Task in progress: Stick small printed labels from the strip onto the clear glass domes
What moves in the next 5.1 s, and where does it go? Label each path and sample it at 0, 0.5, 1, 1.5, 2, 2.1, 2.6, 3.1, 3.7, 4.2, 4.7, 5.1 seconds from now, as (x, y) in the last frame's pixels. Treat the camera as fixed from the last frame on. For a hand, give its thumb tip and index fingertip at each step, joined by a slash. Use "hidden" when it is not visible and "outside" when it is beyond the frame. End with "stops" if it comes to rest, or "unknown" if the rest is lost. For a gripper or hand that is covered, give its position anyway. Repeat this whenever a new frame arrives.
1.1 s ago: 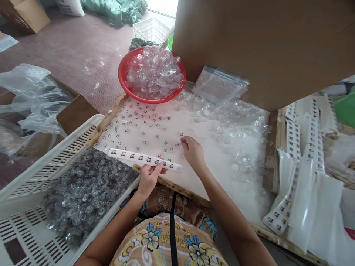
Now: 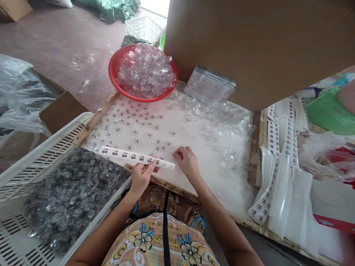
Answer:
white label backing strip: (137, 157) (139, 158) (141, 158) (142, 156) (146, 156) (148, 156) (157, 158) (155, 160) (156, 158) (161, 161) stops
small printed label: hidden (159, 163) (195, 157) (196, 162) hidden hidden hidden (181, 167) stops
small printed label: hidden hidden hidden hidden hidden hidden (165, 163) (191, 152) (183, 159) stops
left hand: (156, 162)/(157, 158) (157, 163)/(159, 160) (155, 160)/(160, 161) (155, 159)/(161, 160) (157, 161)/(159, 153) (159, 162)/(160, 154) (157, 159)/(160, 166) (156, 159)/(159, 166) (158, 159)/(161, 156) (157, 159)/(160, 162) stops
right hand: (177, 153)/(176, 154) (164, 164)/(162, 163) (195, 157)/(197, 158) (198, 162)/(198, 163) (174, 163)/(173, 159) (165, 165)/(163, 160) (170, 166)/(168, 167) (193, 151)/(193, 153) (185, 156)/(184, 154) (164, 165)/(162, 166) (189, 146)/(190, 148) (183, 148)/(182, 148)

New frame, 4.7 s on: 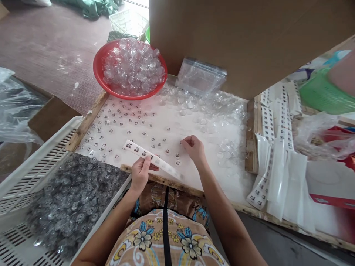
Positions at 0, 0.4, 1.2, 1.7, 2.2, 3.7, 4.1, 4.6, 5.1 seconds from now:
white label backing strip: (154, 159) (154, 160) (155, 160) (159, 162) (160, 162) (167, 167) (160, 164) (169, 168) (169, 168)
left hand: (150, 157)/(154, 160) (150, 157)/(155, 161) (149, 156)/(153, 153) (150, 157)/(154, 154) (151, 157)/(154, 153) (149, 156)/(155, 156) (147, 155)/(151, 154) stops
right hand: (184, 141)/(185, 142) (179, 143)/(177, 144) (167, 153)/(167, 154) (194, 139)/(195, 141) (186, 147)/(186, 146) (178, 142)/(177, 139) (152, 156)/(149, 154) (190, 131)/(191, 132) (190, 132)/(191, 133)

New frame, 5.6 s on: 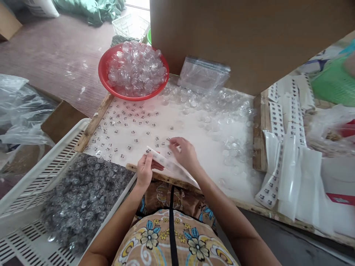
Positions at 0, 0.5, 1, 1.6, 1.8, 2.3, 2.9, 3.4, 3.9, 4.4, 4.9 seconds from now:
white label backing strip: (172, 167) (178, 168) (173, 167) (174, 167) (173, 166) (174, 178) (168, 184) (168, 180) (171, 181) stops
left hand: (150, 154)/(156, 156) (159, 158)/(158, 159) (159, 158)/(160, 158) (160, 159)/(160, 158) (159, 159)/(159, 158) (153, 161)/(154, 159) (145, 159)/(146, 156) (145, 158)/(146, 154) (149, 157)/(149, 154) stops
right hand: (170, 146)/(168, 143) (151, 151)/(149, 154) (185, 126)/(186, 128) (179, 130)/(179, 130) (173, 133)/(170, 129) (171, 167)/(172, 140) (136, 134)/(132, 122) (165, 106)/(159, 98) (164, 108)/(160, 101) (150, 116)/(146, 114) (167, 110)/(163, 104)

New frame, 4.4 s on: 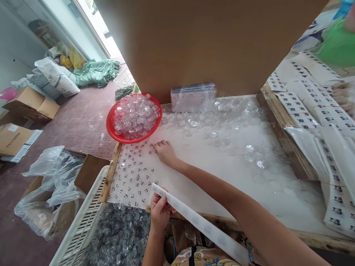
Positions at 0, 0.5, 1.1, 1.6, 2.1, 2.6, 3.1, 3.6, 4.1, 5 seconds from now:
white label backing strip: (197, 222) (197, 221) (197, 219) (194, 218) (195, 219) (192, 217) (189, 218) (180, 215) (174, 213) (173, 225)
left hand: (165, 196)/(166, 193) (165, 196)/(166, 193) (164, 196)/(165, 193) (163, 196)/(165, 193) (164, 196)/(165, 194) (163, 196)/(165, 194) (164, 201)/(165, 197) (163, 205)/(168, 200) (161, 209)/(169, 200) (158, 217)/(169, 208)
right hand: (158, 149)/(155, 147) (172, 138)/(167, 134) (158, 147)/(152, 145) (143, 151)/(139, 148) (167, 141)/(165, 132) (130, 169)/(129, 159) (123, 170)/(121, 165) (121, 176)/(119, 171) (121, 163)/(121, 153) (172, 190)/(155, 181)

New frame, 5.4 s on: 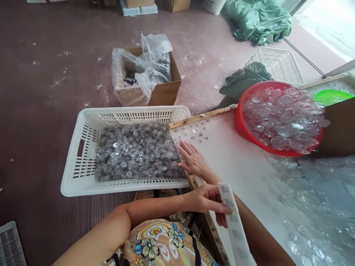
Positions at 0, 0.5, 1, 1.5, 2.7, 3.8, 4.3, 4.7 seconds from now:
white label backing strip: (236, 231) (238, 242) (237, 250) outside (251, 233) (258, 232) (265, 220) (272, 225)
left hand: (231, 212)/(233, 210) (233, 226)/(236, 225) (236, 238)/(238, 234) outside (253, 206)/(242, 201) (258, 208)/(244, 198) (275, 228)/(265, 213) (293, 260)/(281, 245)
right hand: (180, 163)/(177, 147) (201, 130)/(208, 118) (159, 151)/(161, 135) (190, 157)/(185, 152) (276, 143)/(289, 137) (313, 253)/(300, 238) (267, 250)/(260, 240) (280, 262)/(276, 244)

